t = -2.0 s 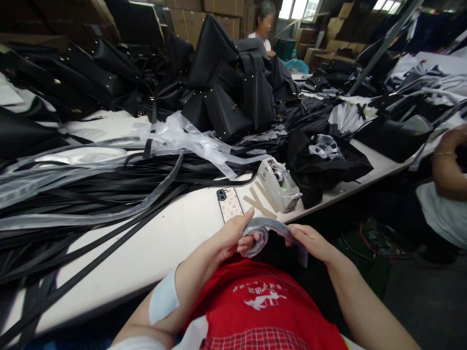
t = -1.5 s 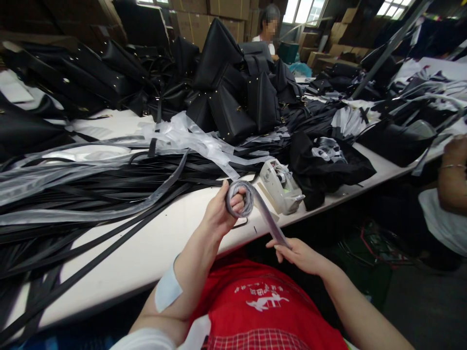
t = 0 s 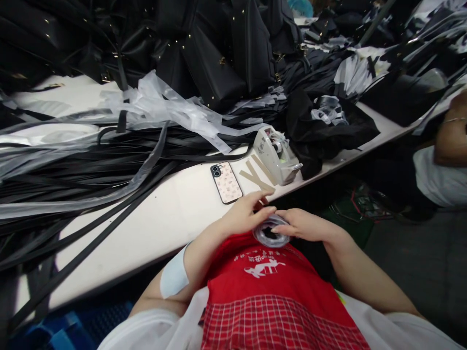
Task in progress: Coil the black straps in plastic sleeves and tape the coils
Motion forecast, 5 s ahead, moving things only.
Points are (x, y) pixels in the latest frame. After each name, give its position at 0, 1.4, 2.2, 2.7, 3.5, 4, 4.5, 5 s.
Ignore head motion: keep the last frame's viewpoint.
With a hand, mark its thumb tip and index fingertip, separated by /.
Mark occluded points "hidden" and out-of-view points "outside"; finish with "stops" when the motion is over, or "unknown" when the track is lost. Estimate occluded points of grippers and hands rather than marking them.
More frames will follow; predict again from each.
black strap in plastic sleeve: (271, 231) (262, 243) (259, 242) (261, 243) (262, 245) (263, 244) (265, 244) (267, 245)
brown and white paper strip: (250, 178) (245, 179) (259, 175) (264, 243) (259, 231) (264, 224) (262, 226) (260, 230)
left hand: (274, 209)/(275, 195) (261, 224)/(264, 228) (257, 222)/(263, 226) (259, 219)/(267, 226) (267, 231)/(266, 236) (266, 233)/(265, 236) (266, 229)/(264, 233) (271, 234)/(263, 228)
right hand: (272, 226)/(273, 224) (259, 194)/(260, 196) (274, 182)/(273, 184) (285, 235)/(294, 245) (262, 222)/(268, 224) (261, 223)/(265, 230) (271, 222)/(270, 234) (267, 231)/(266, 232)

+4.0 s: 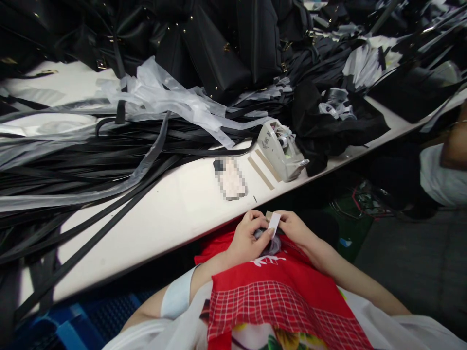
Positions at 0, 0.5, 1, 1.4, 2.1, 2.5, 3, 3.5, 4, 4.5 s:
black strap in plastic sleeve: (268, 241) (266, 247) (263, 251) (252, 238) (271, 221) (279, 232) (285, 215) (285, 199) (280, 199) (299, 199)
brown and white paper strip: (274, 223) (272, 224) (270, 227) (263, 224) (269, 215) (271, 219) (277, 209) (280, 198) (275, 195) (296, 214)
left hand: (271, 230)/(270, 233) (271, 226)/(269, 230) (276, 231)/(268, 225) (268, 220)/(267, 213) (271, 212)/(266, 204) (270, 213)/(264, 209) (276, 206)/(270, 202) (277, 199)/(274, 190) (274, 196)/(269, 193) (278, 212)/(284, 204)
right hand: (266, 220)/(269, 227) (276, 220)/(274, 231) (272, 228)/(271, 229) (278, 231)/(261, 217) (305, 172)/(300, 163) (300, 156)/(296, 163) (305, 169)/(302, 176) (289, 201)/(286, 207) (277, 206)/(274, 210) (270, 209)/(270, 206)

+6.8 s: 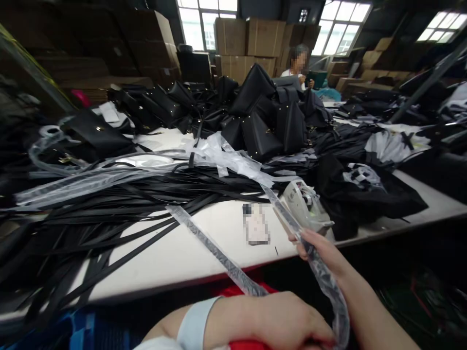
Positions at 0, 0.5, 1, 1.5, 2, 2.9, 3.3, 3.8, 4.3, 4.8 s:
black strap in plastic sleeve: (337, 309) (341, 319) (361, 303) (283, 283) (269, 267) (259, 229) (257, 229) (271, 245) (295, 267) (304, 272)
left hand: outside (263, 310)/(256, 302) (280, 305)/(268, 311) (286, 278)/(283, 276) (255, 231)/(259, 235) (251, 225)/(240, 210) (251, 225)/(240, 210) (264, 238)/(256, 254) (289, 264)/(284, 282) (293, 275)/(287, 294)

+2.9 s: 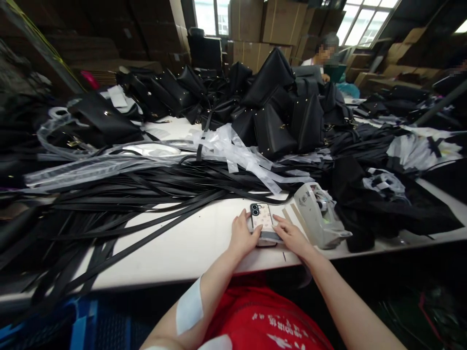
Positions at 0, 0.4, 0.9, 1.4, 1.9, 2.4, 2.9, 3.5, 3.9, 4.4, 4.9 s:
black strap in plastic sleeve: (274, 238) (275, 240) (289, 256) (303, 279) (309, 281) (288, 251) (336, 260) (321, 267) (315, 264) (323, 266) (307, 265)
left hand: (259, 227)/(248, 210) (259, 227)/(248, 209) (275, 245)/(264, 260) (302, 276)/(294, 293) (305, 288)/(297, 308) (284, 195)/(288, 197) (323, 274)/(317, 289) (309, 257)/(308, 251) (319, 246)/(332, 273) (312, 261)/(300, 280) (308, 243)/(308, 281)
right hand: (272, 226)/(276, 235) (270, 228)/(275, 237) (301, 242)/(308, 255) (307, 261)/(316, 271) (313, 263)/(320, 270) (286, 287)/(274, 300) (358, 250)/(347, 259) (337, 299)/(320, 309) (304, 277)/(299, 278) (329, 275)/(323, 268) (310, 270)/(306, 248)

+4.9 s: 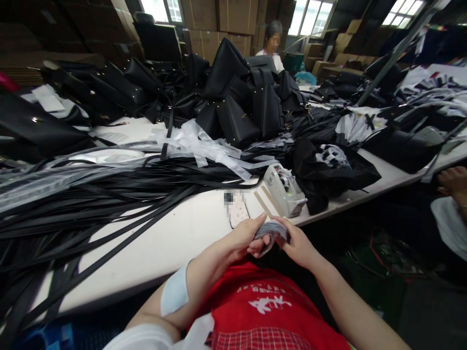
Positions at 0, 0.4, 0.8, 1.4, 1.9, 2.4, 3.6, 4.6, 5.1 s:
black strap in plastic sleeve: (271, 231) (247, 207) (271, 230) (243, 214) (266, 225) (259, 221) (274, 258) (265, 272) (265, 272)
left hand: (267, 212)/(269, 242) (247, 194)/(253, 191) (263, 220)/(257, 246) (234, 190)/(243, 212) (266, 229)/(257, 235) (251, 198)/(263, 224) (274, 241)/(279, 241) (265, 251)/(267, 256) (265, 249)/(269, 255)
right hand: (275, 236)/(272, 219) (261, 259)/(253, 264) (285, 229)/(280, 228) (270, 234)/(265, 230) (287, 227)/(282, 234) (279, 221)/(271, 234) (274, 254)/(271, 254) (271, 204)/(270, 209) (273, 211)/(273, 213)

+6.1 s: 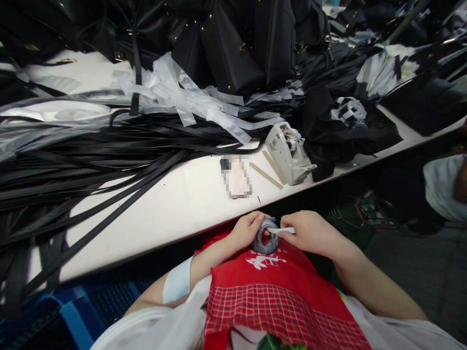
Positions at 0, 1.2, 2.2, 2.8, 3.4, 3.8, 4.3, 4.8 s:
black strap in plastic sleeve: (266, 237) (256, 239) (254, 236) (268, 242) (271, 244) (271, 241) (265, 240) (267, 224)
brown and white paper strip: (280, 230) (231, 223) (233, 211) (272, 219) (280, 224) (273, 227) (263, 232) (275, 221)
left hand: (265, 216)/(271, 221) (258, 229)/(259, 227) (257, 224)/(257, 226) (272, 238)/(272, 237) (275, 232)/(271, 236) (277, 234)/(269, 227) (277, 238)/(274, 231) (278, 215)/(276, 216)
right hand: (276, 232)/(284, 234) (225, 174)/(229, 157) (240, 170)/(240, 160) (267, 218)/(270, 226) (279, 224)/(275, 231) (274, 228)/(277, 228) (278, 234)/(268, 229) (284, 231)/(283, 205)

